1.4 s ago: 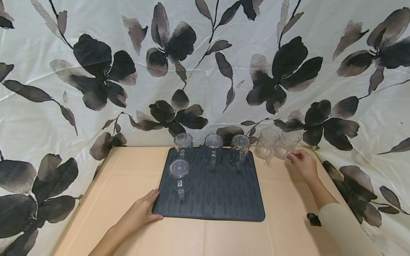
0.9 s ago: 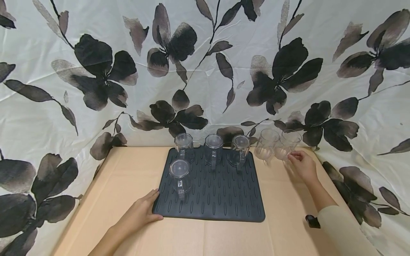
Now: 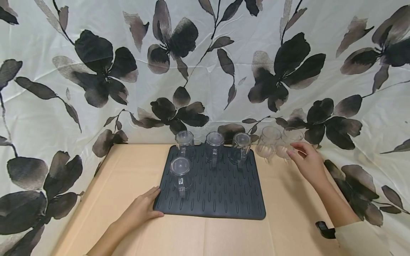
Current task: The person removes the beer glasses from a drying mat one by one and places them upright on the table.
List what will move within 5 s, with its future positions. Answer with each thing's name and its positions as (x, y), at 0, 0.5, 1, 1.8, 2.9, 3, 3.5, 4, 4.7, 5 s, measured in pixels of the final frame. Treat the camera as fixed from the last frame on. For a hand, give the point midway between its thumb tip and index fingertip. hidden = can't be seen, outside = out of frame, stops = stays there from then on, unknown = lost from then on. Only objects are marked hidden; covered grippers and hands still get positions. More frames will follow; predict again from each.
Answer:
clear glass beer mug: (181, 174) (181, 174) (181, 174) (181, 174) (182, 174) (182, 173) (184, 172) (187, 166) (206, 157) (213, 155)
right hand: (290, 148) (260, 159) (222, 177) (187, 187) (175, 194) (175, 194) (177, 193) (185, 190) (204, 181) (211, 180)

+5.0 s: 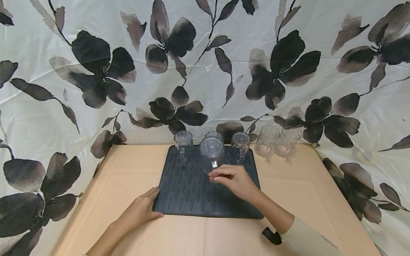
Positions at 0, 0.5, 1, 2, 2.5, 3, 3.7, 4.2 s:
clear glass beer mug: (212, 154) (225, 147) (239, 140) (249, 131) (250, 129) (248, 128) (245, 128) (241, 123)
left hand: (159, 204) (160, 203) (163, 189) (201, 138) (224, 128) (235, 130) (232, 131) (226, 129)
right hand: (210, 180) (225, 173) (240, 166) (251, 157) (253, 153) (251, 150) (254, 148) (270, 135)

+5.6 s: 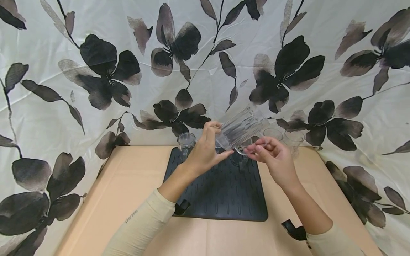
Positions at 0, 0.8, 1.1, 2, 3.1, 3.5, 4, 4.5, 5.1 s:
clear glass beer mug: (239, 129) (260, 121) (278, 124) (316, 131) (330, 137) (324, 140) (318, 145) (312, 147) (312, 147)
left hand: (225, 143) (214, 143) (199, 152) (180, 174) (166, 201) (163, 203) stops
right hand: (254, 147) (275, 142) (291, 143) (329, 150) (339, 152) (331, 154) (325, 157) (319, 159) (316, 160)

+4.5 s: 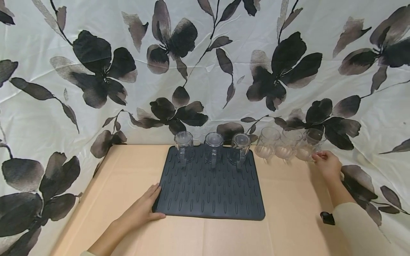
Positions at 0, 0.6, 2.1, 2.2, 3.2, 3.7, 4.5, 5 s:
right hand: (316, 156) (313, 157) (294, 152) (284, 155) (244, 160) (238, 161) (235, 162) (240, 162)

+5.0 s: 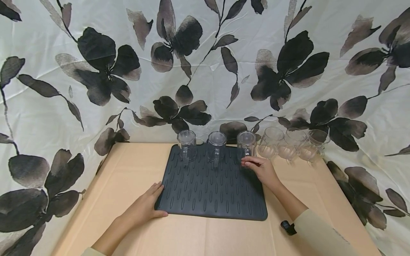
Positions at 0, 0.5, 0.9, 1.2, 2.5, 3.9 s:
clear glass beer mug: (246, 146) (254, 142) (261, 135) (265, 129) (271, 117) (258, 114)
left hand: (163, 201) (163, 200) (163, 194) (165, 185) (204, 137) (242, 121)
right hand: (243, 162) (252, 159) (260, 155) (265, 151) (275, 145) (264, 140)

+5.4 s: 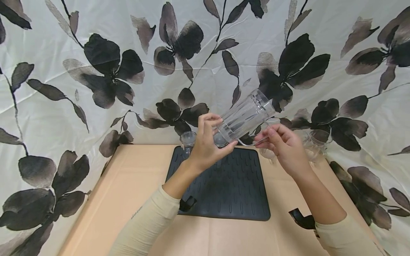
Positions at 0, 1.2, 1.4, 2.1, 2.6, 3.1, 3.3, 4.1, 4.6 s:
clear glass beer mug: (245, 117) (263, 121) (271, 126) (280, 142) (286, 149) (285, 157) (283, 160) (281, 163) (280, 165)
left hand: (228, 132) (220, 138) (215, 142) (201, 160) (191, 174) (181, 187) (178, 192) (169, 201) (166, 202)
right hand: (264, 133) (285, 140) (290, 144) (294, 160) (294, 168) (290, 174) (288, 176) (284, 180) (283, 182)

